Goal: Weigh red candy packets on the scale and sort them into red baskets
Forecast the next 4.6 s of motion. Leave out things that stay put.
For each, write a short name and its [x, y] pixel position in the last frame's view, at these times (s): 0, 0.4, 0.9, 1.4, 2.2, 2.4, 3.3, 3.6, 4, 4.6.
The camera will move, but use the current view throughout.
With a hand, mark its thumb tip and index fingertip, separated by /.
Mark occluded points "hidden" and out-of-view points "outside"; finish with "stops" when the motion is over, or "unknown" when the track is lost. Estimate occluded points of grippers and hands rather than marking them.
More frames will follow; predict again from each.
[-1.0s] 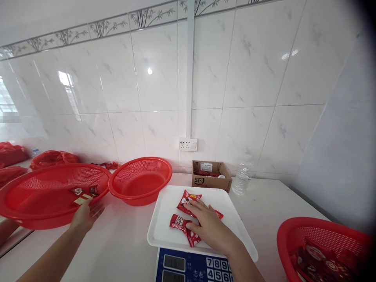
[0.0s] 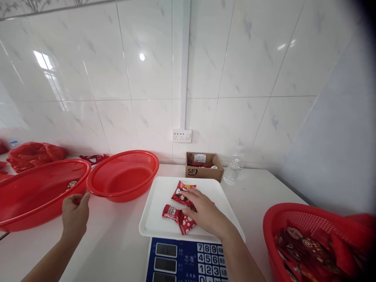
red candy packet with white label: [171, 212] [176, 211] [142, 165] [138, 185] stops
red candy packet with white dots: [186, 223] [186, 223] [186, 223] [197, 217] [130, 188] stops
small red and orange candy packet: [210, 204] [210, 204] [200, 201] [202, 203] [198, 204] [201, 204] [196, 196] [188, 199] [151, 182] [143, 180]
right hand: [184, 210]/[180, 192] [193, 204]/[186, 189] [199, 202]/[192, 187] [202, 199]/[195, 189] [204, 214]/[196, 194] [206, 214]/[194, 193] [192, 202]/[185, 186] [188, 207]/[180, 185] [195, 199]/[191, 181] [200, 198]/[196, 181]

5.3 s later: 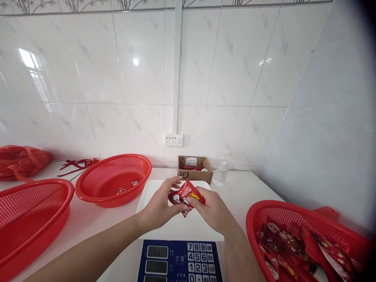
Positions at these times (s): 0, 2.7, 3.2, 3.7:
large red cartoon candy packet: [186, 196] [147, 223] [152, 227] [149, 222]
left hand: [187, 205]/[184, 185] [122, 231]/[144, 231] [131, 232]/[153, 237] [133, 226]/[143, 245]

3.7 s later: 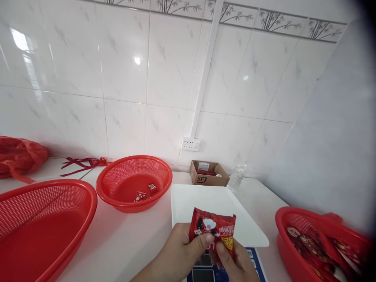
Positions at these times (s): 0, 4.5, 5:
large red cartoon candy packet: [213, 230] hidden [150, 190]
red candy packet with white characters: hidden [338, 236] [230, 212]
red and black candy packet: hidden [326, 223] [225, 192]

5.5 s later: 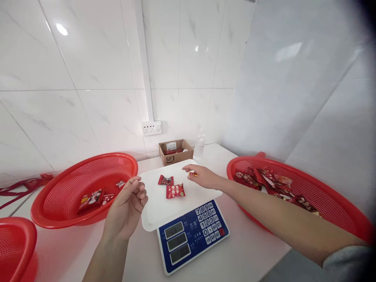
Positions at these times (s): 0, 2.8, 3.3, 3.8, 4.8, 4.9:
red candy packet with white characters: [175, 191] [175, 191] [175, 191] [175, 191] [175, 191] [167, 203]
red and black candy packet: [166, 180] [166, 180] [166, 180] [166, 180] [166, 180] [165, 189]
small red and yellow candy: [192, 172] [191, 182] stops

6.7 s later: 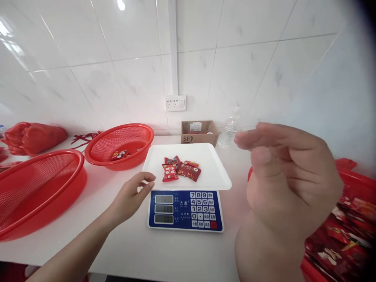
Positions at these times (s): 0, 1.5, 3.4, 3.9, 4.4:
small red plastic basket: [119, 146] [119, 145] hidden [101, 140] [120, 146]
left hand: [155, 185]/[155, 181] [148, 154]/[153, 143] unknown
right hand: [257, 146]/[258, 127] [214, 152]/[210, 142] [197, 150]/[189, 148] [199, 152]/[190, 149] [195, 154]/[186, 149]

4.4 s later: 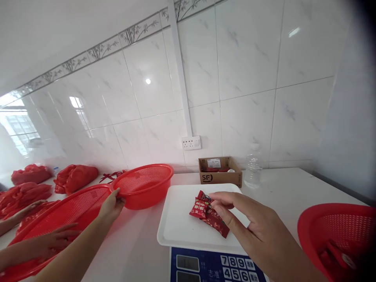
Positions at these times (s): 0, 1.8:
dark red candy packet: [217, 223] [215, 215]
left hand: [120, 188]/[120, 190] [223, 223]/[217, 212]
right hand: [219, 205]/[208, 197] [223, 196]/[216, 190]

